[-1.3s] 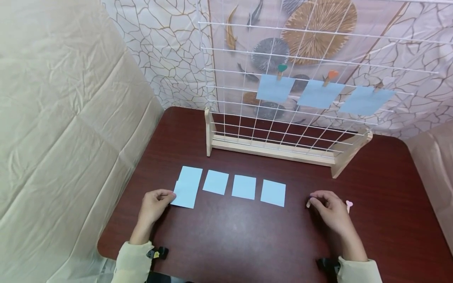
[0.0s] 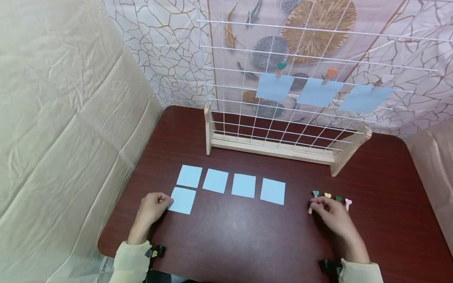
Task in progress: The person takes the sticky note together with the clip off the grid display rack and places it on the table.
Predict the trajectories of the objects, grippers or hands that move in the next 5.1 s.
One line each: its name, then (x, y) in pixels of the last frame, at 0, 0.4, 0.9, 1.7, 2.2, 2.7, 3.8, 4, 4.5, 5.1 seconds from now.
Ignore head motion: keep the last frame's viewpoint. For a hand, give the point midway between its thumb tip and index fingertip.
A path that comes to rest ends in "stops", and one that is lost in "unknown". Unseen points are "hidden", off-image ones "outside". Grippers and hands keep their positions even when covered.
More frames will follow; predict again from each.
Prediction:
left hand: (176, 201) (175, 200) (175, 201) (176, 199) (178, 196) (199, 179) (226, 137) (232, 132) (242, 120) (246, 105)
right hand: (314, 201) (314, 202) (314, 202) (315, 202) (317, 195) (310, 181) (306, 134) (306, 126) (300, 107) (299, 81)

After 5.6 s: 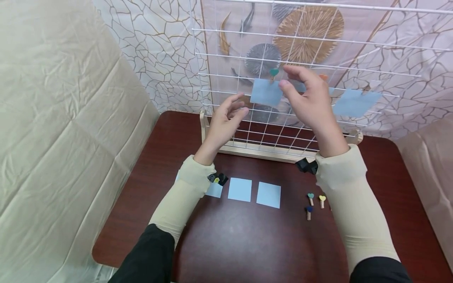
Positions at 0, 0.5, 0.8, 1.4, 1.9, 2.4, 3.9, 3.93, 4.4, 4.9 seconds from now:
light blue sticky note: (268, 93) (268, 93) (268, 93) (268, 92) (267, 92) (266, 93) (257, 109) (257, 109) (250, 119) (247, 132)
wooden clip with green heart: (274, 75) (274, 75) (274, 75) (274, 77) (273, 77) (273, 77) (280, 94) (280, 94) (284, 105) (292, 122)
left hand: (250, 101) (254, 94) (257, 91) (260, 94) (259, 95) (258, 96) (246, 111) (246, 112) (241, 121) (238, 132)
right hand: (285, 75) (280, 73) (277, 72) (277, 72) (278, 72) (278, 71) (285, 90) (284, 91) (288, 103) (298, 118)

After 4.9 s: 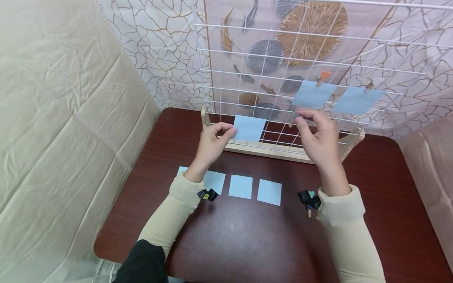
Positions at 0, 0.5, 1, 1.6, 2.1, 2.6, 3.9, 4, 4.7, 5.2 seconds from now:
light blue sticky note: (248, 129) (239, 134) (232, 141) (230, 154) (225, 162) (220, 168) (216, 177) (216, 178) (213, 185) (211, 189)
wooden clip with green heart: (294, 119) (298, 135) (308, 147) (313, 162) (314, 169) (320, 177) (326, 193) (326, 194) (326, 202) (324, 206)
left hand: (240, 129) (231, 135) (226, 142) (223, 153) (220, 162) (215, 167) (211, 176) (211, 177) (209, 185) (207, 188)
right hand: (300, 115) (304, 130) (314, 142) (319, 157) (320, 164) (326, 172) (331, 189) (331, 190) (331, 198) (330, 202)

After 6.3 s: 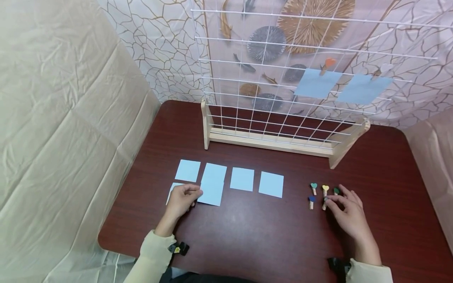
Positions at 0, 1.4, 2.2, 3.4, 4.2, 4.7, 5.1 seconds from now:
light blue sticky note: (210, 192) (209, 198) (210, 198) (216, 202) stops
left hand: (206, 190) (205, 195) (204, 194) (212, 201) (224, 184) (234, 169) (240, 154)
right hand: (330, 199) (330, 200) (330, 200) (333, 196) (335, 160) (333, 139) (332, 125)

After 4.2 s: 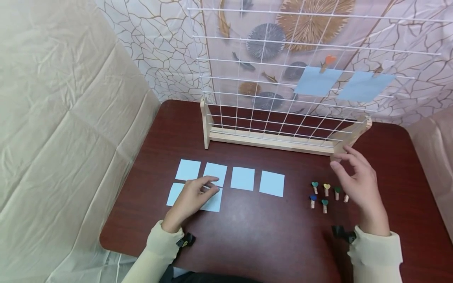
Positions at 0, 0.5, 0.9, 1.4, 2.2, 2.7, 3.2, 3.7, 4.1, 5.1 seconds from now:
left hand: (224, 184) (234, 169) (239, 154) (246, 142) (263, 119) (275, 109) (286, 98) (293, 92) (296, 85) (301, 80)
right hand: (336, 159) (334, 138) (332, 123) (332, 109) (338, 88) (345, 77) (338, 67) (336, 61) (333, 58) (332, 55)

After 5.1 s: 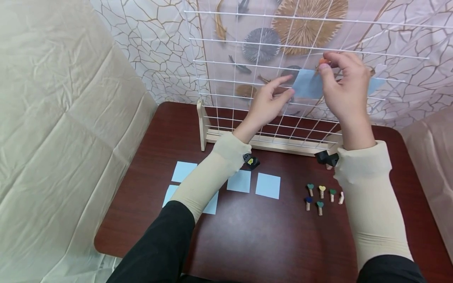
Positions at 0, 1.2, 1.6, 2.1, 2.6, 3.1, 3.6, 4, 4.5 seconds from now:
light blue sticky note: (309, 84) (310, 85) (310, 85) (310, 85) (310, 86) (309, 89) (302, 99) (292, 103) (282, 113)
wooden clip with orange heart: (321, 65) (320, 67) (319, 67) (320, 66) (321, 67) (323, 67) (330, 73) (329, 84) (329, 94)
left hand: (296, 84) (298, 88) (298, 89) (297, 89) (298, 90) (296, 93) (288, 101) (278, 106) (270, 116)
right hand: (325, 59) (326, 60) (326, 62) (327, 62) (327, 61) (329, 61) (335, 68) (335, 77) (338, 87)

